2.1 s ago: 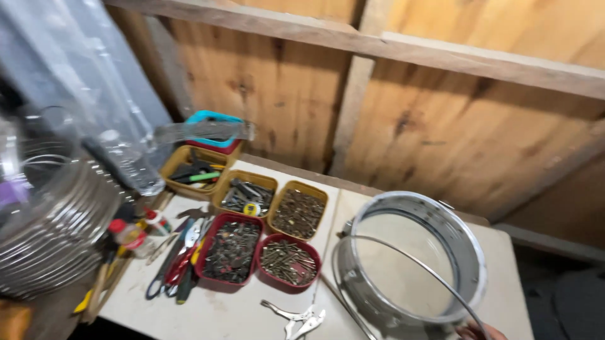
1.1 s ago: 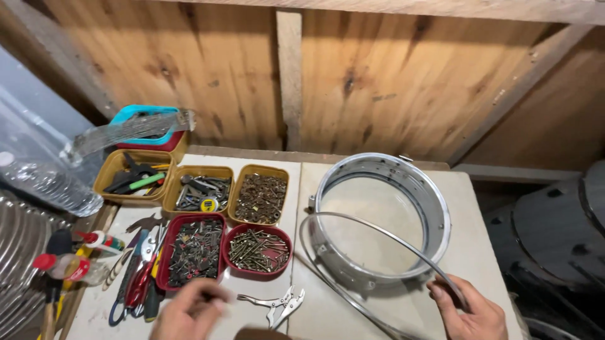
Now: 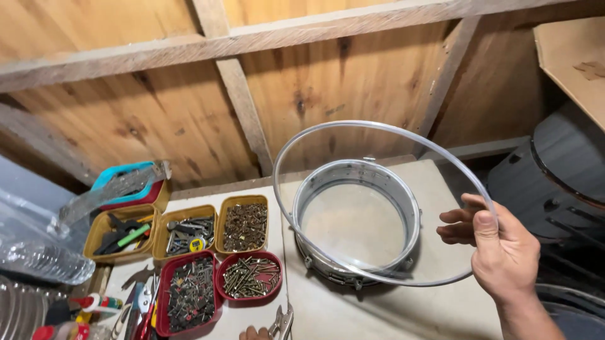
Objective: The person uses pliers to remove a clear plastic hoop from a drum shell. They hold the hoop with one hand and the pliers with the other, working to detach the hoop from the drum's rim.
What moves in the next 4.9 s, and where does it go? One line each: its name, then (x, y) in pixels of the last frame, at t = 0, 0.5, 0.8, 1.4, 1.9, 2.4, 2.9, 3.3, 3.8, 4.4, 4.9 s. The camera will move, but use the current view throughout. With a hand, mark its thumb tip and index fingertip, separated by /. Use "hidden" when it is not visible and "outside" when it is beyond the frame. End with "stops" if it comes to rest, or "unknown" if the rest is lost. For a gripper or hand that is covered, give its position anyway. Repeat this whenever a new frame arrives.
clear plastic drumhead with metal hoop: (383, 203) (381, 201) (376, 204) (371, 210) (371, 209) (364, 214) (353, 219) (352, 219) (347, 217) stops
silver locking pliers: (284, 321) (294, 311) (309, 296) (311, 298) (311, 298) (311, 296) (306, 295) stops
right hand: (483, 211)/(465, 199) (478, 207)/(460, 198) (473, 208)/(453, 200) (467, 215)/(448, 204) (467, 215)/(447, 205) (458, 222)/(440, 211) (443, 229)/(427, 216) (446, 230)/(429, 215) (441, 229)/(424, 217) stops

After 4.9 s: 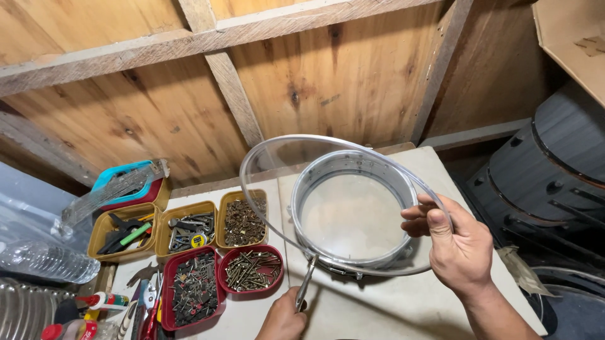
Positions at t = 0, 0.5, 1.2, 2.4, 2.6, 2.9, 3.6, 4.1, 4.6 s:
clear plastic drumhead with metal hoop: (345, 205) (342, 206) (339, 207) (334, 202) (337, 200) (331, 206) (329, 204) (330, 203) (327, 208)
left hand: (296, 316)/(304, 294) (296, 312)/(305, 298) (297, 314)/(301, 293) (301, 313)/(307, 291) (297, 314)/(309, 298) (301, 311)/(305, 299) (301, 313)/(307, 300) (302, 315)/(311, 304) (307, 310)/(308, 301)
right hand: (435, 210)/(421, 198) (431, 212)/(417, 198) (431, 216)/(416, 201) (428, 215)/(414, 202) (431, 214)/(417, 202) (423, 219)/(409, 203) (423, 220)/(411, 204) (425, 220)/(412, 204) (420, 223)/(407, 208)

